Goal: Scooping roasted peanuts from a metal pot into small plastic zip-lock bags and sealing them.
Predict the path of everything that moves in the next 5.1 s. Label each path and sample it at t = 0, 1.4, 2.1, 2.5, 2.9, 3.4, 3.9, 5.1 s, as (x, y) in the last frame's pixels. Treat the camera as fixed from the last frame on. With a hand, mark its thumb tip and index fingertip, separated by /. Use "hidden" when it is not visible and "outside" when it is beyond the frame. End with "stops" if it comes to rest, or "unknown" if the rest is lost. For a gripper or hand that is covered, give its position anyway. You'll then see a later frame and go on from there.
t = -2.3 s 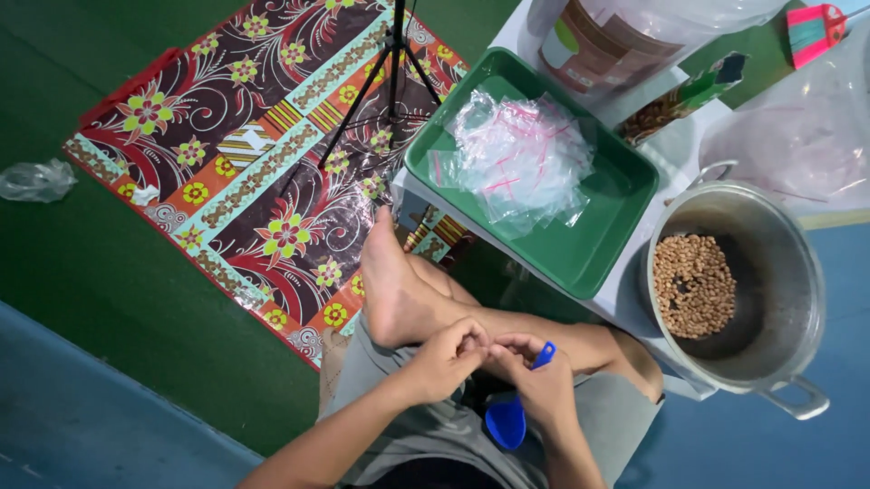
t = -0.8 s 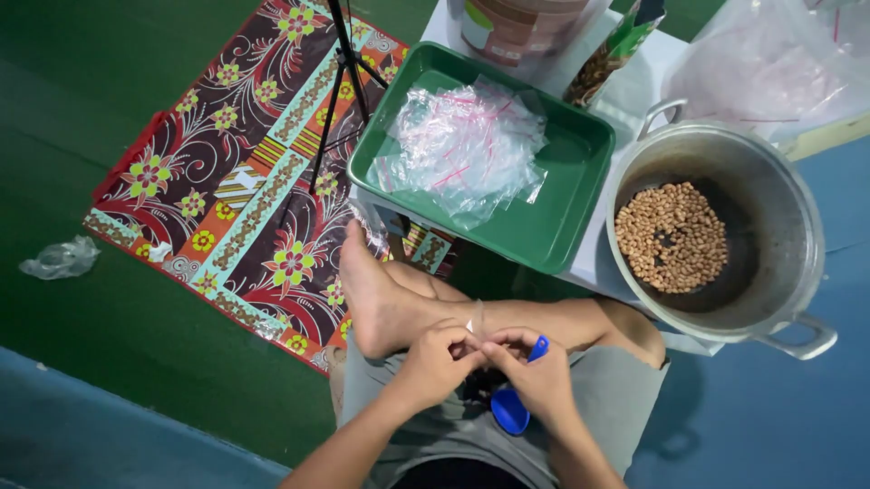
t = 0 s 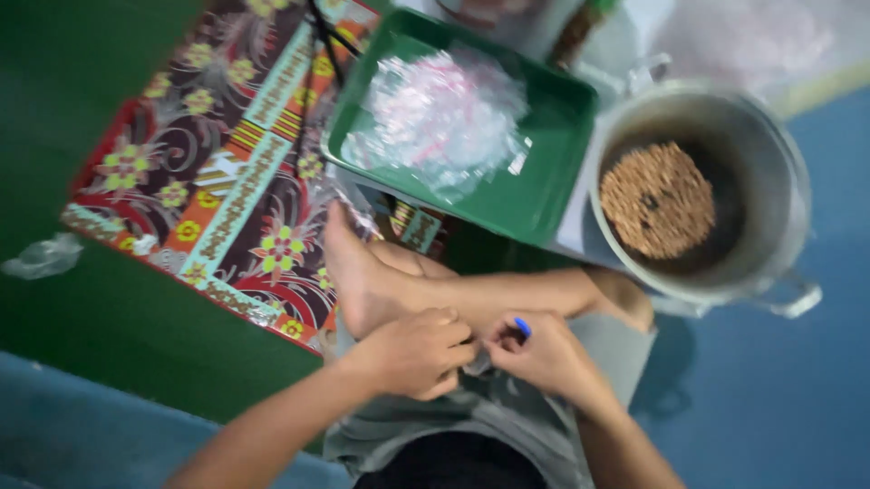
blue plastic scoop: (521, 330) (711, 244) (727, 237) (662, 226) (560, 222) (646, 326) (564, 335) (578, 370)
small clear zip-lock bag: (478, 359) (517, 203) (513, 201) (514, 194) (509, 187) (516, 210) (516, 314) (547, 302)
left hand: (455, 373)/(462, 355) (504, 203)/(504, 202) (506, 199)/(502, 197) (501, 195)/(496, 187) (503, 195)/(492, 186) (504, 230)/(503, 220) (500, 323)/(502, 290) (487, 290)/(503, 272)
right hand: (496, 353)/(496, 350) (756, 285)/(737, 268) (767, 285)/(751, 266) (742, 291)/(714, 266) (575, 298)/(580, 275) (745, 401)/(679, 353) (532, 330)/(531, 320) (562, 313)/(560, 307)

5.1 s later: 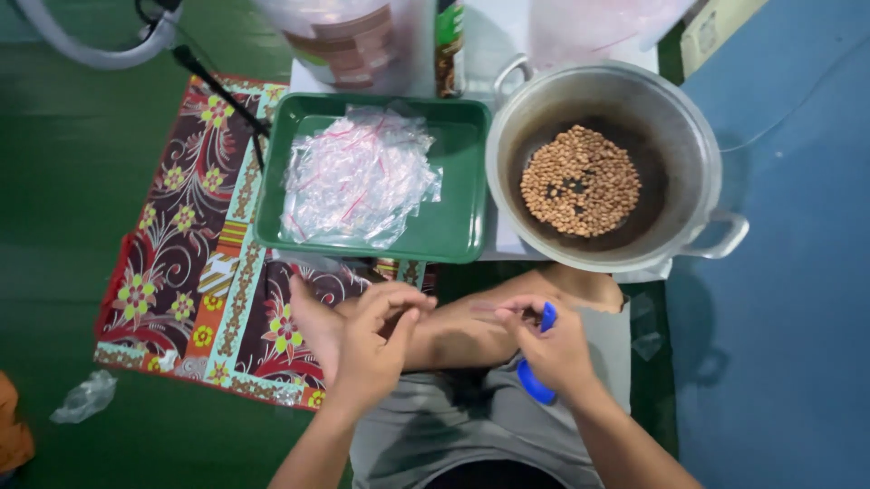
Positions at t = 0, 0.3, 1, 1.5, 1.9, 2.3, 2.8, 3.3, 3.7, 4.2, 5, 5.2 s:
blue plastic scoop: (536, 369) (529, 364) (507, 344) (511, 378) (504, 385) (500, 383) (498, 385) (493, 386) (481, 383) (503, 368) (498, 380) (502, 380)
small clear zip-lock bag: (489, 312) (484, 310) (451, 349) (198, 278) hidden hidden hidden hidden hidden hidden hidden hidden
small clear zip-lock bag: hidden hidden hidden hidden hidden hidden (428, 198) (421, 205) (443, 324) (456, 320) (443, 329) (429, 334)
left hand: (416, 322)/(424, 302) (379, 387)/(379, 367) (439, 360)/(445, 353) (267, 244)/(261, 249) (157, 17)/(58, 26) (388, 174)/(378, 179) (434, 207)/(421, 197) (394, 200)/(406, 209) (407, 318)/(421, 316) (429, 337)/(419, 307) (441, 370)/(437, 369) (451, 370)/(444, 370)
right hand: (505, 319)/(503, 313) (501, 317)/(501, 309) (463, 356)/(462, 351) (468, 317)/(468, 318) (472, 319)/(464, 315) (471, 333)/(463, 326) (468, 335)/(461, 328) (467, 336)/(457, 324) (465, 325)/(467, 320) (472, 330)/(473, 319) (453, 368)/(458, 352) (459, 364)/(458, 352)

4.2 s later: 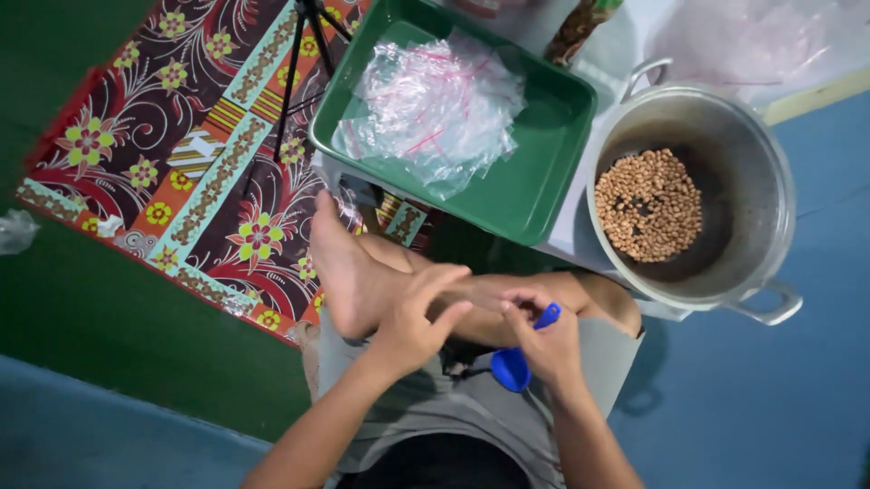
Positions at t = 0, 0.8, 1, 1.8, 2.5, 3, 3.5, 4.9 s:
blue plastic scoop: (521, 355) (519, 365) (521, 366) (538, 332) (704, 236) (695, 215) (725, 224) (609, 289)
small clear zip-lock bag: (487, 293) (479, 299) (460, 299) (493, 346) (489, 301) (486, 299) (481, 301) (490, 196)
left hand: (467, 302)/(467, 270) (466, 338)/(462, 336) (475, 341)/(467, 339) (478, 344)/(485, 336) (465, 316)/(475, 307) (464, 315)/(472, 304) (468, 309)/(466, 307) (487, 209)/(481, 200)
right hand: (500, 308)/(504, 298) (475, 339)/(485, 326) (482, 337)/(483, 325) (509, 343)/(512, 337) (702, 273)/(716, 255) (706, 250)/(711, 233) (753, 265)/(745, 248) (666, 375)/(625, 349)

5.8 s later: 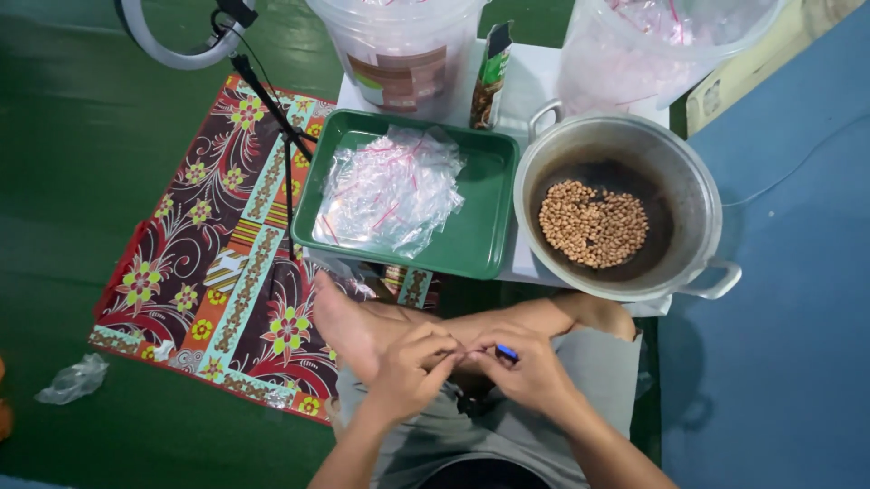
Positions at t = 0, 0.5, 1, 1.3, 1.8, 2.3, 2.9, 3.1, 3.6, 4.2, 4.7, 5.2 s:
blue plastic scoop: (506, 355) (565, 339) (544, 36) (583, 296) (615, 346) (646, 394) (660, 413) (638, 421) (613, 415) (594, 396) (517, 349) (538, 350)
small clear zip-lock bag: (462, 352) (564, 250) hidden hidden hidden hidden hidden hidden hidden hidden hidden hidden
small clear zip-lock bag: hidden hidden hidden hidden hidden hidden hidden hidden hidden (389, 217) (472, 348) (490, 343)
left hand: (453, 360)/(459, 351) (453, 334)/(448, 300) (448, 313)/(428, 315) (455, 314)/(428, 323) (489, 330)/(464, 326) (518, 329)/(490, 328) (486, 353)/(483, 327) (484, 348)/(483, 349) (408, 223)/(402, 222) (391, 217)/(386, 217) (473, 356)/(472, 350) (484, 359)/(480, 357)
right hand: (479, 361)/(474, 350) (582, 281)/(580, 281) (528, 27)/outside (458, 292)/(464, 264) (494, 356)/(495, 330) (513, 374)/(512, 347) (531, 382)/(546, 367) (512, 400)/(524, 370) (504, 411)/(509, 382) (493, 403)/(496, 384) (479, 359)/(481, 349) (501, 353)/(501, 355)

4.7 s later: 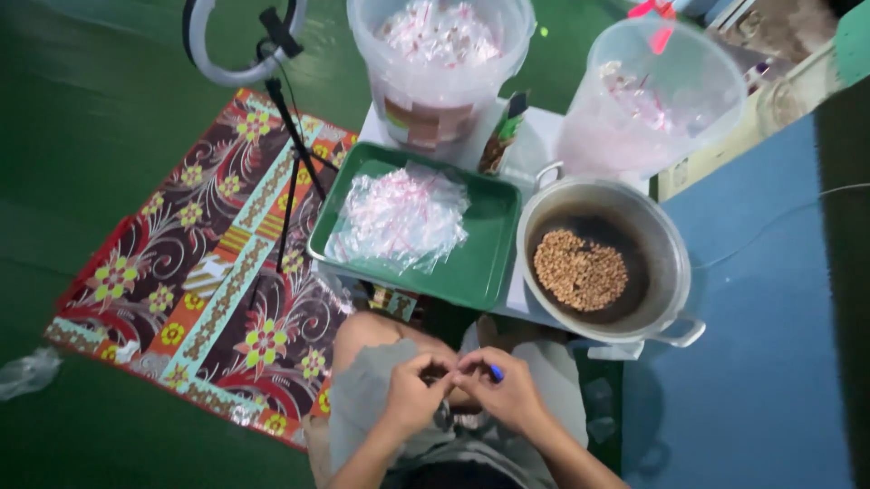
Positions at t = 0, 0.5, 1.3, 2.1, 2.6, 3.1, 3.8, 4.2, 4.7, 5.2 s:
blue plastic scoop: (496, 374) (515, 375) (576, 378) (593, 284) (606, 285) (560, 283) (534, 311) (494, 369) (508, 376) (557, 357)
small clear zip-lock bag: (454, 372) (471, 367) (445, 383) (453, 359) (453, 359) (432, 276) (436, 273) (457, 373) (467, 372) (554, 285)
left hand: (455, 380)/(454, 374) (465, 383)/(461, 382) (439, 395)/(438, 388) (451, 373)/(447, 366) (448, 369)/(446, 362) (434, 280)/(422, 284) (440, 281)/(429, 276) (455, 378)/(453, 370) (460, 374)/(459, 368) (443, 368)/(435, 334)
right hand: (460, 382)/(463, 373) (481, 378)/(481, 379) (613, 369)/(585, 346) (611, 300)/(606, 292) (629, 304)/(621, 294) (605, 311)/(592, 296) (582, 375)/(558, 340) (462, 375)/(462, 363) (471, 375)/(470, 371) (565, 314)/(568, 309)

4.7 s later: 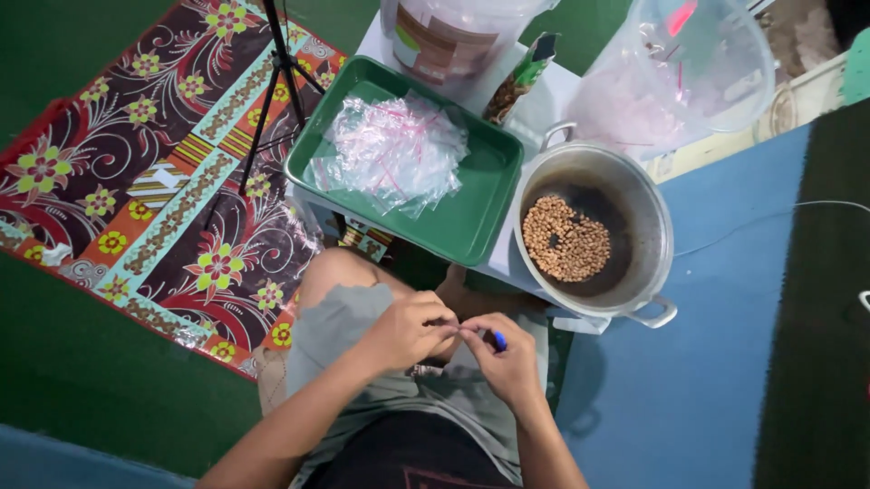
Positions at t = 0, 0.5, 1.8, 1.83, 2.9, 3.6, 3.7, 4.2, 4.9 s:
blue plastic scoop: (500, 342) (559, 335) (557, 403) (554, 396) (533, 355) (541, 368) (540, 369) (547, 398) (511, 363)
small clear zip-lock bag: (459, 330) (575, 264) hidden hidden hidden hidden hidden hidden hidden
small clear zip-lock bag: hidden hidden hidden hidden hidden hidden (343, 146) (361, 235) (451, 309)
left hand: (453, 330)/(453, 324) (434, 321)/(433, 285) (370, 277)/(368, 272) (369, 277)/(366, 274) (310, 211)/(301, 207) (345, 154)/(339, 127) (343, 151)/(341, 140) (355, 237)/(352, 242) (425, 317)/(426, 296)
right hand: (463, 333)/(463, 330) (578, 295)/(582, 291) (495, 342)/(526, 320) (491, 339)/(523, 316) (478, 305)/(502, 299) (494, 314)/(513, 308) (494, 314)/(513, 310) (461, 343)/(479, 323) (474, 331)/(480, 319)

